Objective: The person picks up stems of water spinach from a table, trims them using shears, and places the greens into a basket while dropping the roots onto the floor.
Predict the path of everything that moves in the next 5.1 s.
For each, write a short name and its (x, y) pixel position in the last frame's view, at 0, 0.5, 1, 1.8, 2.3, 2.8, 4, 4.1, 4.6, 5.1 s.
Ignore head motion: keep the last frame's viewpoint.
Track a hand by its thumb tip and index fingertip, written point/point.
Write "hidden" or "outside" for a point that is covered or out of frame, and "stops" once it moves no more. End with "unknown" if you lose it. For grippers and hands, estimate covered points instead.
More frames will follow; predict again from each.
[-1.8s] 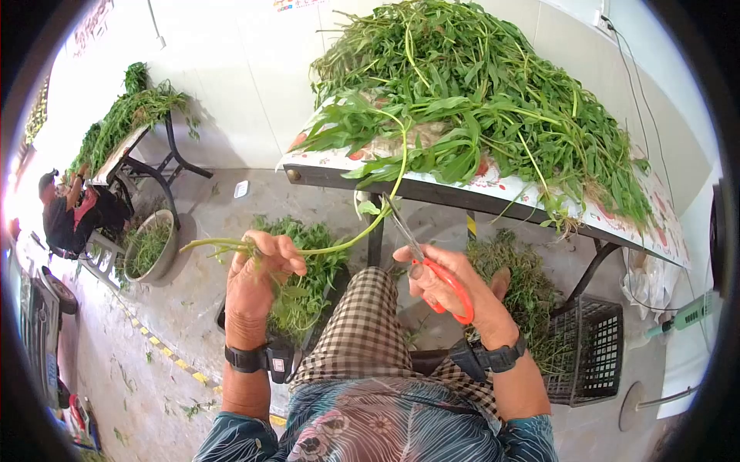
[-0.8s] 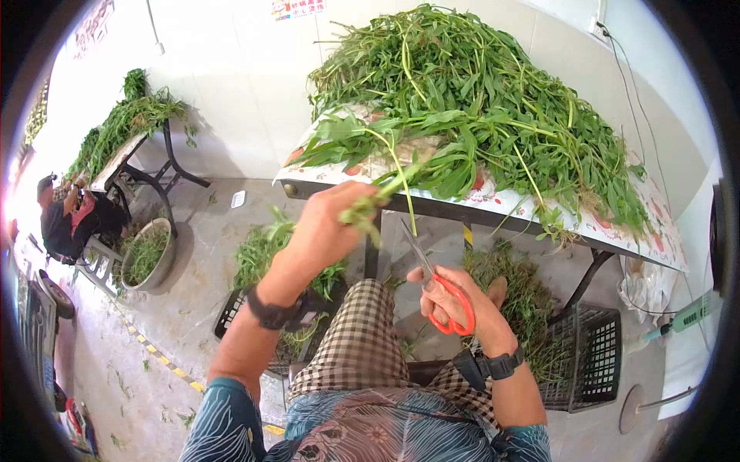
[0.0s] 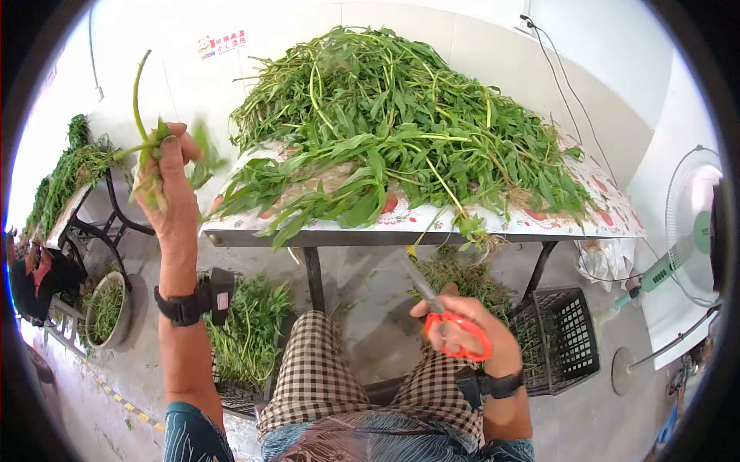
red-handled shears: (441, 314) (492, 194) (456, 189) (513, 217) (519, 218) (429, 355) (462, 340) (471, 340) (486, 336) (454, 313)
bunch of water spinach sprigs: (160, 144) (323, 190) (335, 202) (354, 191) (386, 271) (298, 341) (356, 368) (356, 368) (299, 302) (344, 320)
water spinach stem with root: (445, 187) (445, 187) (438, 175) (449, 189) (472, 260) (375, 274) (414, 326) (417, 327) (355, 218) (406, 285)
left hand: (173, 139)/(186, 129) (346, 183)/(355, 193) (357, 194)/(364, 200) (375, 170)/(381, 161) (396, 273)/(404, 263) (317, 342)/(321, 330) (371, 371)/(369, 360) (370, 370)/(369, 359) (317, 294)/(320, 290) (368, 317)/(369, 312)
right hand: (438, 332)/(420, 313) (478, 201)/(489, 183) (460, 190)/(458, 176) (503, 240)/(490, 202) (514, 238)/(504, 204) (440, 370)/(414, 334) (468, 350)/(443, 327) (475, 348)/(451, 327) (490, 341)/(467, 326) (428, 325)/(429, 296)

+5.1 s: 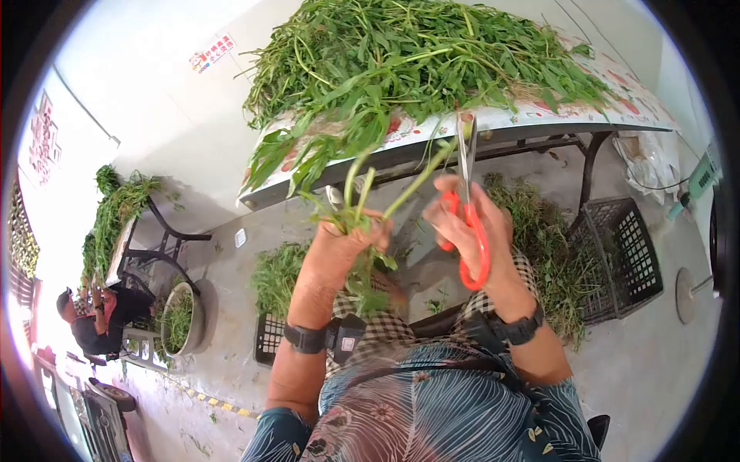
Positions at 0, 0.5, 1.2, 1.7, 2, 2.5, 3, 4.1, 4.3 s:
red-handled shears: (466, 203) (425, 169) (429, 190) (412, 213) (416, 213) (406, 144) (443, 99) (410, 189) (409, 190)
bunch of water spinach sprigs: (356, 229) (371, 241) (338, 228) (328, 221) (340, 215) (371, 213) (252, 246) (341, 209) (340, 210)
left hand: (375, 219)/(382, 219) (392, 238)/(398, 238) (335, 193)/(347, 191) (320, 189)/(331, 182) (336, 181)/(348, 178) (384, 194)/(392, 194) (259, 224)/(268, 222) (348, 185)/(358, 184) (346, 187)/(357, 186)
right hand: (439, 218)/(438, 191) (400, 189)/(402, 154) (423, 199)/(414, 185) (403, 225)/(394, 210) (403, 231)/(403, 209) (386, 158)/(394, 135) (414, 109)/(414, 91) (392, 194)/(399, 199) (391, 199)/(403, 203)

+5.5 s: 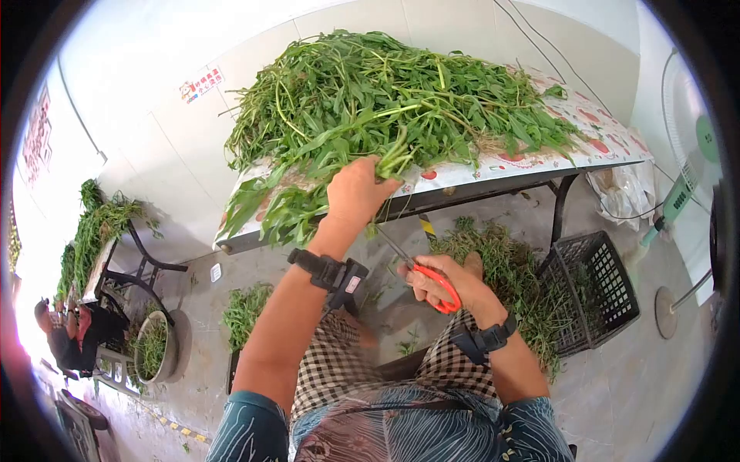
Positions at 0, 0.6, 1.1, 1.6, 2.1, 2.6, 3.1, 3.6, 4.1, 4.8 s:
red-handled shears: (416, 269) (460, 252) (459, 250) (429, 256) (438, 259) (439, 260) (424, 274) (406, 294) (408, 268) (385, 292)
bunch of water spinach sprigs: (364, 182) (336, 266) (358, 289) (389, 302) (392, 299) (396, 317) (386, 321) (372, 331) (350, 325) (240, 353)
left hand: (394, 183)/(376, 169) (353, 271)/(350, 267) (379, 281)/(384, 289) (404, 302)/(407, 306) (403, 297)/(409, 296) (404, 320)/(409, 318) (395, 311)/(412, 304) (396, 317)/(403, 331) (360, 300)/(369, 300) (215, 348)/(219, 347)
right hand: (407, 276)/(406, 280) (445, 265)/(446, 246) (434, 261)/(443, 236) (408, 277)/(416, 245) (419, 271)/(429, 243) (421, 275)/(425, 249) (407, 289)/(408, 265) (394, 303)/(391, 276) (395, 282)/(399, 258) (375, 296)/(379, 290)

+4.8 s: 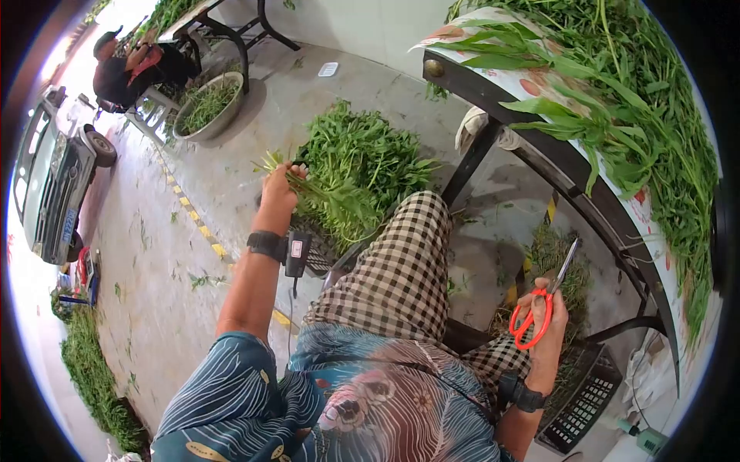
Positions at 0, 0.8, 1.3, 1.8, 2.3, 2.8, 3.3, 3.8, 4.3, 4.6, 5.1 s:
red-handled shears: (546, 297) (534, 287) (528, 285) (525, 285) (531, 285) (537, 300) (580, 345) (701, 326) (712, 243) hidden hidden
bunch of water spinach sprigs: (318, 194) (366, 169) (361, 187) (359, 188) (359, 188) hidden hidden hidden hidden hidden hidden
long leafy water spinach stem: hidden hidden hidden hidden hidden hidden (684, 150) (684, 150) (684, 150) hidden (704, 212)
left hand: (285, 160)/(289, 162) (341, 165)/(345, 166) (339, 192)/(344, 195) (339, 210)/(340, 213) (339, 187)/(342, 187) (337, 128)/(348, 126) (588, 134)/(581, 148) (645, 186)/(649, 191) (642, 192)/(647, 191) (647, 196)/(650, 192) (706, 247)/(716, 233)
right hand: (539, 295)/(538, 282) (526, 285)/(525, 278) (520, 283)/(521, 277) (517, 282)/(519, 276) (522, 285)/(524, 276) (540, 300)/(529, 284) (588, 355)/(565, 318) (693, 311)/(703, 302) unknown

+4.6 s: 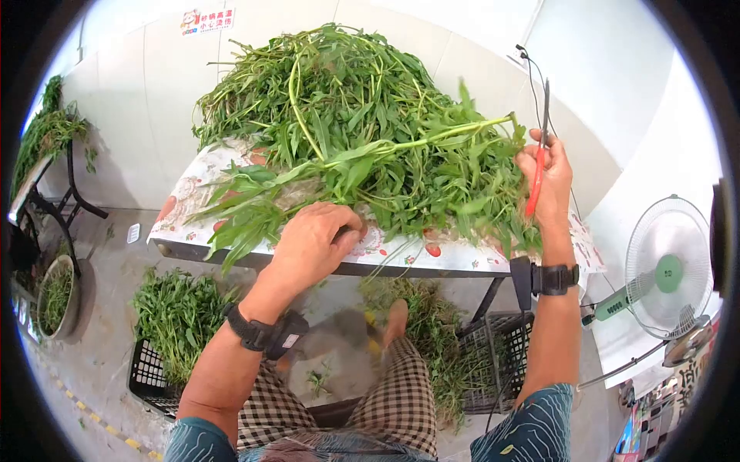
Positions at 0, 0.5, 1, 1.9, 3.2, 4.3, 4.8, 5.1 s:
red-handled shears: (540, 156) (492, 246) (502, 280) (437, 271) (469, 268) (486, 303) (460, 316) (452, 311)
long leafy water spinach stem: (410, 143) (387, 213) (365, 202) (348, 216) (348, 222) (363, 222) stops
water spinach root clump: hidden hidden hidden hidden hidden (451, 279) (468, 278) (465, 275)
left hand: (352, 234)/(354, 229) (417, 229)/(425, 206) (404, 205)/(401, 204) (409, 225)/(408, 212) (412, 242)/(410, 232) (428, 237)/(434, 231) (429, 243)/(431, 237) (426, 243)/(426, 235)
right hand: (521, 155)/(530, 136) (468, 244)/(475, 205) (528, 284)/(465, 252) (429, 270)/(413, 270) (477, 249)/(462, 252) (497, 303)/(461, 291) (471, 319)/(438, 307) (453, 311)/(432, 309)

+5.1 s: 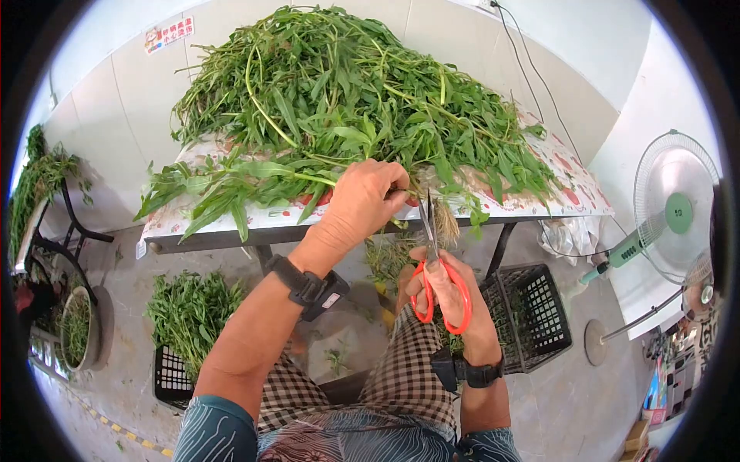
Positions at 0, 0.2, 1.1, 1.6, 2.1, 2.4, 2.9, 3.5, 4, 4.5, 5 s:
red-handled shears: (435, 261) (434, 263) (460, 225) (532, 291) (525, 335) (536, 333) (528, 300) (424, 222) (413, 200) (442, 206) (451, 223)
long leafy water spinach stem: (317, 179) (313, 179) (323, 183) (348, 193) (364, 202) (356, 202) (356, 202) (306, 183) (273, 171) (264, 187) (258, 221)
water spinach root clump: (446, 222) (446, 218) (435, 234) (508, 288) (508, 337) hidden hidden hidden hidden hidden hidden
short water spinach stem piece: hidden hidden hidden hidden (409, 193) (393, 184) (235, 143) (275, 260) (268, 265) (236, 253) (196, 260)
left hand: (399, 193)/(397, 184) (399, 193)/(396, 185) (401, 200)/(398, 191) (403, 199)/(401, 191) (402, 194)/(401, 184) (389, 176)/(391, 167) (222, 137)/(247, 140) (293, 264)/(307, 273) (286, 269)/(301, 279) (252, 260)/(271, 270) (198, 240)/(203, 233)
right hand: (431, 259)/(415, 262) (430, 259)/(416, 264) (441, 231)/(454, 215) (521, 290)/(529, 282) (529, 325)/(532, 321) (542, 320)/(537, 320) (519, 293)/(519, 287) (401, 227)/(412, 206) (390, 210)/(409, 186) (416, 215)/(432, 187) (432, 233)/(444, 206)

